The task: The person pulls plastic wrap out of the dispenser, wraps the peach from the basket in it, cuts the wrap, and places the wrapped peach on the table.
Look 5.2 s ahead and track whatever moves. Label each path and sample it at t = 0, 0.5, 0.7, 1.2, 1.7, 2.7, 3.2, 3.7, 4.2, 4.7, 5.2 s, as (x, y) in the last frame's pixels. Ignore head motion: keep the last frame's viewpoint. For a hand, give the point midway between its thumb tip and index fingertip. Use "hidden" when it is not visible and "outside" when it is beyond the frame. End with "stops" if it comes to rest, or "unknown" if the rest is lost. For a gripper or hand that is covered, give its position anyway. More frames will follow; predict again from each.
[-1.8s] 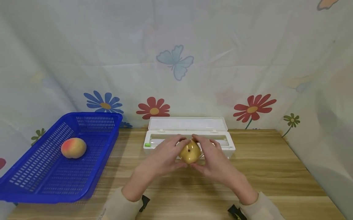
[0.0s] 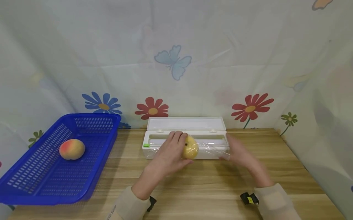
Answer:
yellow-pink peach: (189, 148) (189, 147) (189, 147) (189, 146) (189, 146) (188, 144) (188, 145) (189, 146) (189, 147) (189, 152) (188, 157)
left hand: (192, 148) (192, 147) (192, 146) (191, 145) (192, 146) (191, 144) (191, 144) (193, 145) (193, 146) (193, 152) (193, 156)

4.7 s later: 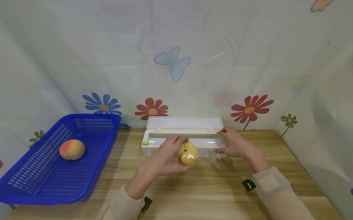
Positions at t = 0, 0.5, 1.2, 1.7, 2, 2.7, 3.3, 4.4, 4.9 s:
yellow-pink peach: (188, 153) (187, 158) (188, 168) (189, 175) (189, 179) (189, 187) (188, 191) (189, 199) (189, 201)
clear plastic wrap sheet: (200, 152) (199, 155) (197, 161) (196, 163) (194, 165) (192, 167) (192, 169) (190, 171) (187, 171)
left hand: (192, 153) (192, 157) (193, 168) (193, 174) (193, 177) (194, 185) (194, 189) (194, 201) (194, 201)

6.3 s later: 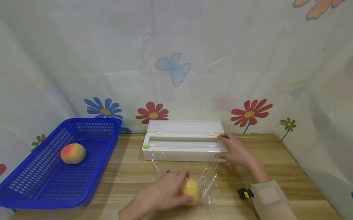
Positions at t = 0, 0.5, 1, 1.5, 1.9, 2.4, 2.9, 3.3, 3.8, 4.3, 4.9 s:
yellow-pink peach: (189, 191) (189, 186) (187, 181) (186, 175) (185, 172) (185, 170) (185, 168) (185, 168) (185, 170) (186, 171) (187, 173)
clear plastic wrap sheet: (189, 171) (190, 169) (192, 168) (195, 167) stops
left hand: (194, 186) (193, 182) (190, 175) (189, 170) (190, 167) (191, 170) (190, 170) (189, 167) (190, 169) stops

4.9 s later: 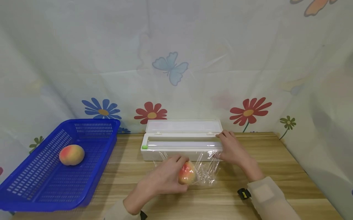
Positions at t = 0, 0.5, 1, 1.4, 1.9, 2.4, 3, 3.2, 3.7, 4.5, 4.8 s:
yellow-pink peach: (186, 173) (186, 176) (186, 182) (187, 185) (188, 192) (188, 200) (189, 205) (189, 205) (188, 206) (187, 202) (188, 202)
clear plastic wrap sheet: (196, 167) (195, 167) (194, 169) (193, 170) (193, 173) (191, 176) stops
left hand: (190, 171) (190, 175) (190, 179) (190, 182) (190, 189) (192, 197) (196, 205) (197, 205) (194, 204) (193, 202) (193, 200)

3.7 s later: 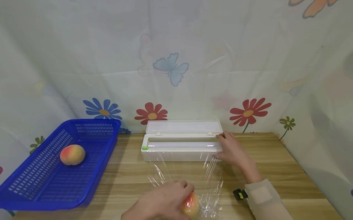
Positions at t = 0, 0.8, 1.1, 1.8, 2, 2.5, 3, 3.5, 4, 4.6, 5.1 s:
yellow-pink peach: (189, 205) (188, 202) (188, 202) (187, 195) (187, 194) (186, 189) (185, 183) (186, 179) (185, 175) (185, 171) (186, 169)
clear plastic wrap sheet: (190, 177) (189, 177) (189, 177) (189, 173) (188, 172) (186, 167) (185, 165) (186, 163) (186, 161) stops
left hand: (195, 204) (193, 201) (193, 200) (193, 189) (192, 187) (190, 182) (188, 179) (187, 172) (185, 171) stops
right hand: (217, 144) (221, 146) (220, 148) (204, 167) (201, 171) (194, 183) (192, 182) (191, 178) (188, 171) (189, 165) (191, 160)

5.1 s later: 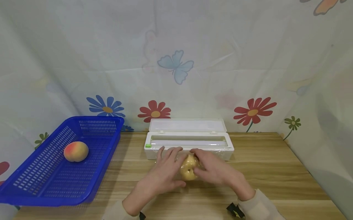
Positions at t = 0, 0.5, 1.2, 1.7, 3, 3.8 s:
clear plastic wrap sheet: (189, 158) (190, 157) (200, 164) (200, 162) (201, 163) (199, 166)
right hand: (194, 159) (193, 156) (206, 145) (228, 144) (222, 143) (221, 142)

